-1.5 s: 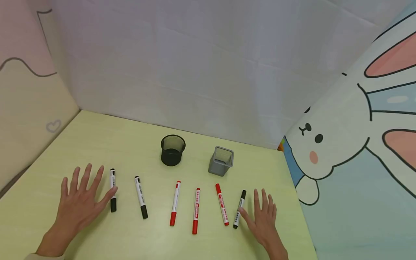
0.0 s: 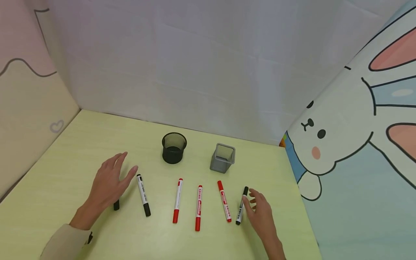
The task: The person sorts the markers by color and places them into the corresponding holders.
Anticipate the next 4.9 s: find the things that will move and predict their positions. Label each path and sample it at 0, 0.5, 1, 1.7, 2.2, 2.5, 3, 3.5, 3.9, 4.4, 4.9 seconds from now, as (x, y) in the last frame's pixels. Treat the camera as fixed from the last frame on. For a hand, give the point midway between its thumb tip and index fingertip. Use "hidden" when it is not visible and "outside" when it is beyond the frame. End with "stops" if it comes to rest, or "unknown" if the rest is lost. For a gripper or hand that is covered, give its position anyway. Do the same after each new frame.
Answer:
white marker with black cap: (242, 206) (242, 206) (242, 206) (239, 204) (241, 204) (241, 205) (241, 205) (243, 201) (243, 196) (240, 188) (233, 173)
left hand: (130, 162) (146, 158) (156, 155) (168, 149) (170, 147) stops
right hand: (244, 194) (246, 197) (240, 203) (240, 201) (240, 201) (240, 202) (240, 202) (242, 198) (241, 192) (239, 182) (232, 170)

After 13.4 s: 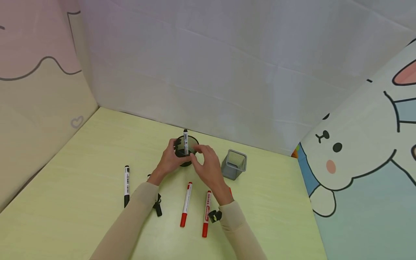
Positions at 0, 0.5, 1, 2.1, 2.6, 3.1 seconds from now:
left hand: (184, 148) (184, 148) (185, 148) (184, 148) (181, 149) (174, 151)
right hand: (191, 152) (198, 162) (193, 178) (174, 194) (170, 194) (163, 192)

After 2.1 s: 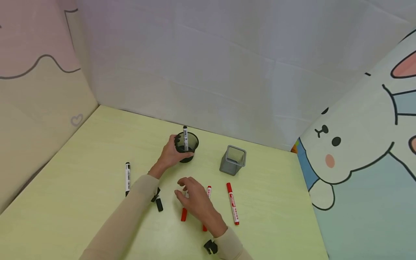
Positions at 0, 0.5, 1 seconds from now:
left hand: (184, 144) (181, 145) (174, 147)
right hand: (175, 189) (171, 189) (164, 188)

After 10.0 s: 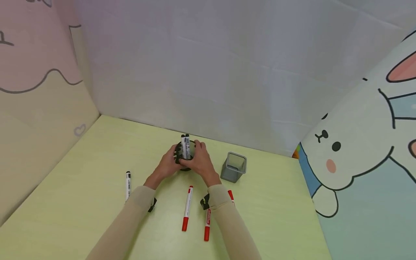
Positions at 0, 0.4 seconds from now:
left hand: (182, 154) (173, 160)

